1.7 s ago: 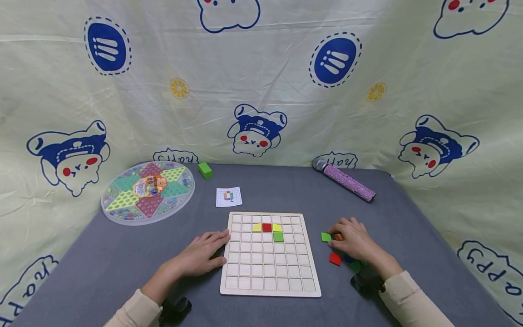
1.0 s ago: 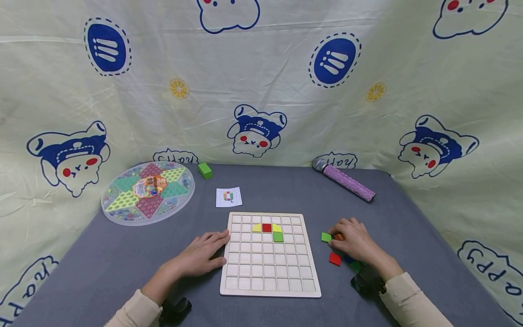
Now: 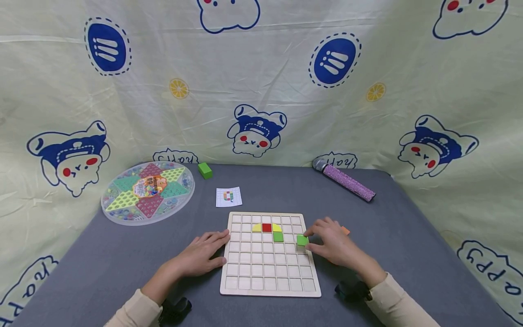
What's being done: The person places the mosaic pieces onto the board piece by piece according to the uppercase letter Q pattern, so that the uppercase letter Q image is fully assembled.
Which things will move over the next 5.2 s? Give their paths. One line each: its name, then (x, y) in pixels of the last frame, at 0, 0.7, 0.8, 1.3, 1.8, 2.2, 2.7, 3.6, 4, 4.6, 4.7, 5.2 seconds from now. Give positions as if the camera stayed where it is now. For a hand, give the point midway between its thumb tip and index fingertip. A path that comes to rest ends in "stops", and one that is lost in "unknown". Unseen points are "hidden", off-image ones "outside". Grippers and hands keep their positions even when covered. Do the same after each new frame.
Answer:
light green square tile: (302, 241) (284, 245) (283, 245) (280, 246) stops
right hand: (313, 241) (295, 244) (294, 244) (291, 246) (290, 246) (290, 246) (293, 242) (330, 233) (339, 235) (346, 238) (347, 238) (350, 241)

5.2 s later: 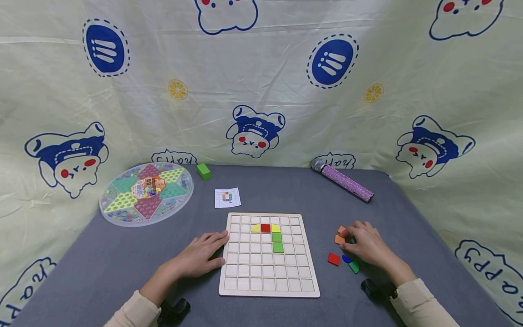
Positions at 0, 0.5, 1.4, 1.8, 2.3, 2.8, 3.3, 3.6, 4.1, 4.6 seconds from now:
orange square tile: (339, 240) (339, 240) (309, 232) (290, 233) (269, 234) (256, 235) stops
right hand: (348, 241) (348, 241) (319, 233) (299, 234) (278, 234) (267, 234) stops

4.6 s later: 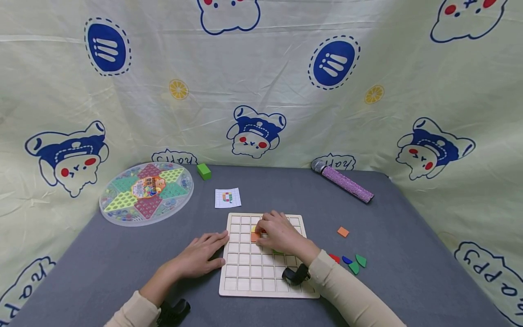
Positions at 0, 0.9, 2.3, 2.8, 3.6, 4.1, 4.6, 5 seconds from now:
orange square tile: (343, 232) (343, 232) hidden (343, 232) (343, 232) (344, 231) (337, 230) (318, 230)
right hand: (266, 236) (293, 225) (347, 227) (350, 230) (353, 232) (355, 233) (347, 231) (330, 231)

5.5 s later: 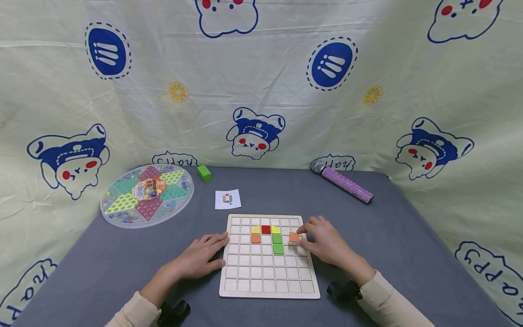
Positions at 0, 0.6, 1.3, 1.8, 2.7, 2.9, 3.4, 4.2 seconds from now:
orange square tile: (294, 237) (270, 241) (257, 245) stops
right hand: (306, 237) (282, 242) (270, 244) (269, 246) (272, 244) (277, 243) (304, 239) (347, 248)

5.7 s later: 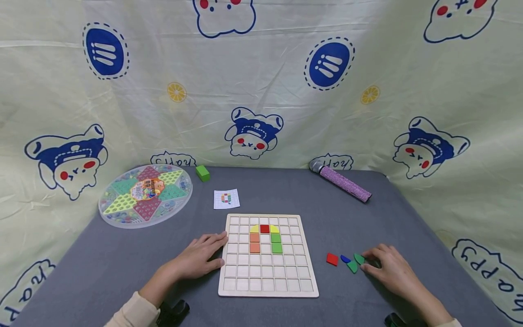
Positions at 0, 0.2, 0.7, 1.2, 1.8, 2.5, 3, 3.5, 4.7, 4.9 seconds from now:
dark green quarter-circle tile: (359, 259) (359, 259) (359, 258) (347, 255) (316, 252) (277, 257) (261, 258) (255, 258) stops
right hand: (368, 261) (368, 261) (368, 261) (357, 258) (326, 253) (288, 256) (274, 258) (268, 258) (267, 257) (271, 255)

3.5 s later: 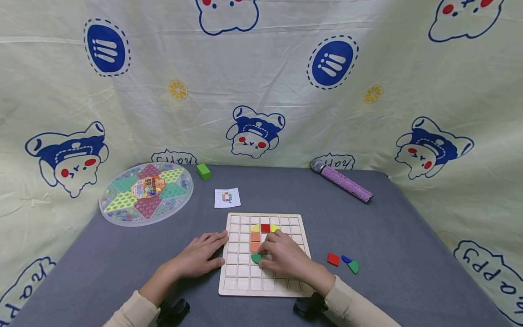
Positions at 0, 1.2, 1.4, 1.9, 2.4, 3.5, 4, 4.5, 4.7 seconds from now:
right hand: (269, 258) (268, 257) (272, 255) (290, 254) (314, 254) (341, 257) stops

